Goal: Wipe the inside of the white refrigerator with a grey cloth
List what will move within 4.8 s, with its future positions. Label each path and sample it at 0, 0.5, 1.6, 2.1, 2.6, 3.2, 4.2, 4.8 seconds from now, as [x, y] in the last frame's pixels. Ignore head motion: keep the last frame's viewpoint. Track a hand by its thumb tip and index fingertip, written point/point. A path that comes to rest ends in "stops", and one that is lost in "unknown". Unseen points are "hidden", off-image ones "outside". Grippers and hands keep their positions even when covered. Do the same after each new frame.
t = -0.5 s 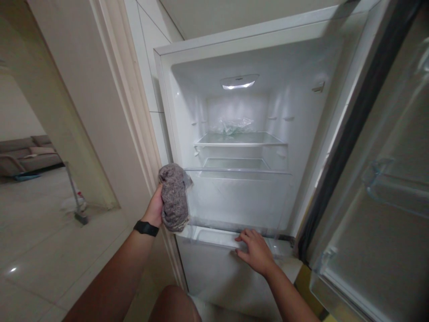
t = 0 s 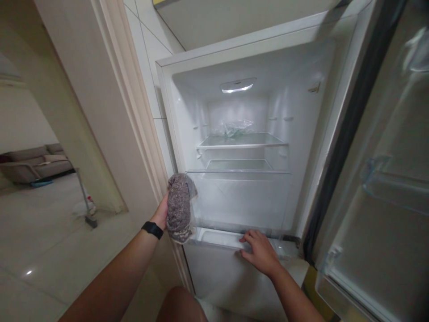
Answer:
grey cloth: [180, 207] [179, 176] [199, 169] [199, 170] [220, 169] [271, 170] [249, 171] [200, 170]
left hand: [177, 188]/[184, 192] [185, 157]/[189, 158] [216, 161]/[215, 160] [215, 163]/[217, 161] [235, 165]/[242, 161] [287, 163]/[288, 162] [263, 165]/[268, 162] [213, 162]/[215, 161]

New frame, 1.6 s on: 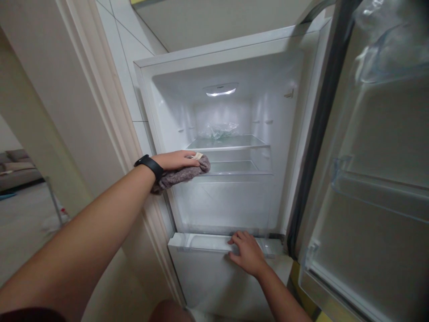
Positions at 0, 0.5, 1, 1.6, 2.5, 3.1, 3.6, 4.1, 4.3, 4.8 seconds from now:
grey cloth: [184, 173] [184, 173] [205, 172] [254, 171] [234, 173] [186, 173] [198, 171] [203, 171] stops
left hand: [201, 164]/[201, 163] [200, 166]/[203, 163] [219, 167]/[226, 163] [268, 164]/[269, 162] [246, 167]/[251, 163] [197, 165]/[200, 164] [209, 165]/[210, 164] [212, 163]/[213, 160] stops
right hand: [231, 255]/[230, 245] [231, 255]/[230, 245] [232, 255]/[231, 245] [232, 255]/[230, 245] [232, 256]/[231, 245] [233, 254]/[231, 245] [231, 252]/[230, 244] [227, 242]/[225, 220] [217, 224]/[219, 201] [212, 220]/[214, 197]

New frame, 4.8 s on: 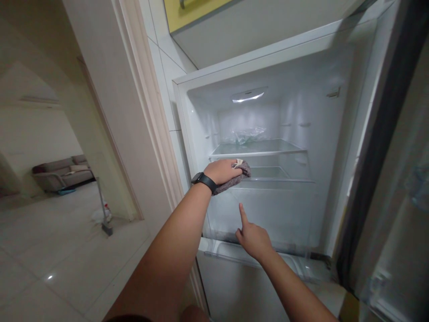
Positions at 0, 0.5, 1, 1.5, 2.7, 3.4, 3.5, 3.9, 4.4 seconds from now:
grey cloth: [233, 177] [232, 178] [233, 178] [232, 178] [232, 179] [233, 178] [233, 178] [257, 181] [297, 183]
left hand: [243, 171]/[241, 168] [243, 172]/[240, 170] [243, 172]/[240, 169] [243, 172]/[241, 169] [243, 172]/[241, 169] [243, 172]/[240, 169] [244, 172]/[241, 168] [276, 172]/[271, 172] [321, 176]/[314, 169]
right hand: [241, 230]/[242, 205] [240, 227]/[242, 205] [243, 230]/[244, 207] [244, 233]/[244, 209] [240, 227]/[240, 205] [264, 271]/[255, 258] [267, 280]/[257, 262] stops

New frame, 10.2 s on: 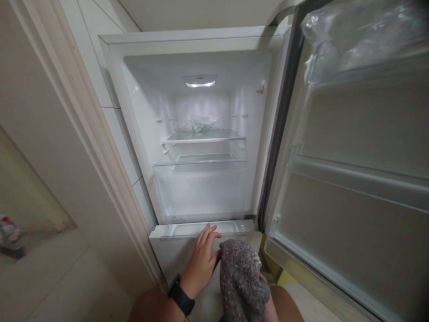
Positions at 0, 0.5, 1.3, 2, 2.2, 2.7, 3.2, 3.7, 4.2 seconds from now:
grey cloth: hidden hidden [238, 178] [231, 206] [233, 207] [239, 238] [210, 236] [214, 301] [229, 263]
clear plastic fridge drawer: [200, 200] [192, 200] [178, 201] [178, 203] [177, 202] [179, 204] [188, 200] [191, 199] [193, 198]
left hand: [220, 249]/[221, 238] [199, 240]/[203, 222] [187, 245]/[190, 228] [189, 243]/[190, 229] [188, 244]/[190, 228] [189, 247]/[191, 230] [196, 243]/[196, 227] [196, 237]/[195, 221] [159, 241]/[159, 233]

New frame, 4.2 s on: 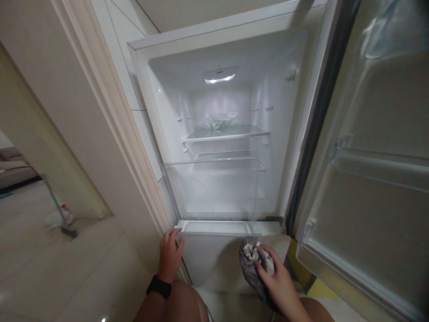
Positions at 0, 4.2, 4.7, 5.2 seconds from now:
grey cloth: [255, 267] hidden [234, 239] [194, 249]
clear plastic fridge drawer: [213, 197] [228, 213] [236, 223] hidden
left hand: [183, 236]/[183, 229] [171, 217]/[169, 204] [170, 223]/[169, 210] unknown

